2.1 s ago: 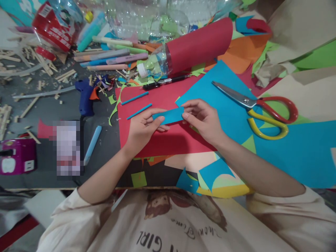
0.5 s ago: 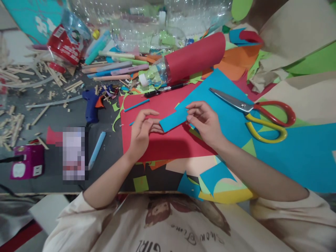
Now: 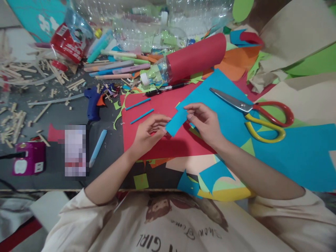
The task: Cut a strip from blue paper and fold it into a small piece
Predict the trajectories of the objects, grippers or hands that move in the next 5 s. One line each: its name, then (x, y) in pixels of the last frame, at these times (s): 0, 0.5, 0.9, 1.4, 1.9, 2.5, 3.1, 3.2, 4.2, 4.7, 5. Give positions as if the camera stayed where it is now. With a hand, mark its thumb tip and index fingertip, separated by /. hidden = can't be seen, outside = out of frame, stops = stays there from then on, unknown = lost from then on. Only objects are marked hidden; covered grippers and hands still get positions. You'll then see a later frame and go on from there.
blue paper strip: (176, 122) (169, 139) (177, 124) (179, 126) (177, 134) (169, 123) (171, 123) (171, 126) (174, 130) stops
scissors with red and yellow handles: (250, 110) (250, 110) (250, 110) (250, 110) (250, 110) (249, 109) (256, 106) (257, 106) (213, 132) stops
left hand: (168, 128)/(169, 123) (168, 131)/(169, 127) (172, 131)/(168, 122) (176, 137)/(174, 135) (180, 145)/(182, 128) (168, 129)/(170, 119) (168, 130)/(171, 118) (168, 130)/(171, 117) (172, 136)/(176, 123) stops
right hand: (186, 115)/(184, 111) (180, 124)/(174, 122) (177, 122)/(185, 131) (182, 118)/(187, 128) (181, 122)/(188, 130) (250, 120)/(240, 103) (260, 112)/(256, 99) (259, 113)/(252, 101) (207, 145)/(206, 129) (206, 144)/(206, 128) (208, 145)/(208, 130)

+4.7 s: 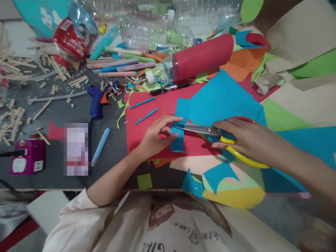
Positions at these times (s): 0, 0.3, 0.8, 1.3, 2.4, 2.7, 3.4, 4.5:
blue paper strip: (179, 129) (179, 129) (175, 138) (177, 140) (186, 125) (188, 126) (181, 128) (176, 125)
short blue paper piece: hidden hidden (175, 106) (173, 106) (164, 112) stops
scissors with red and yellow handles: (218, 133) (219, 134) (237, 119) (246, 112) stops
large blue paper sheet: (223, 106) (223, 106) (223, 106) (223, 106) (223, 106) (223, 106) (223, 106) (236, 111)
left hand: (178, 134)/(182, 122) (178, 134)/(183, 121) (172, 130)/(178, 114) (173, 129)/(177, 114) (175, 131)/(178, 123) (177, 133)/(181, 131) (185, 149)/(183, 143) (181, 147)/(180, 139)
right hand: (212, 144)/(210, 128) (215, 145)/(212, 130) (231, 126)/(234, 117) (211, 137)/(209, 122) (193, 122)/(195, 119) (196, 119)/(198, 124) (185, 119)/(184, 123) (234, 112)/(234, 97)

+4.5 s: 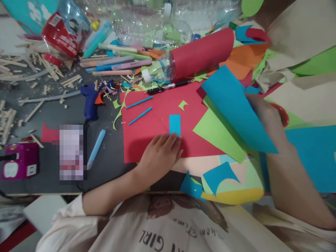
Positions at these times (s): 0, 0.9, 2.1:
short blue paper piece: (253, 90) (249, 83) (185, 130)
large blue paper sheet: (236, 111) (219, 113) (219, 113)
left hand: (180, 149)/(179, 140) (175, 146)/(178, 141) (171, 140)/(179, 134)
right hand: (235, 111)/(234, 96) (253, 88)/(249, 88) (184, 120)/(178, 120)

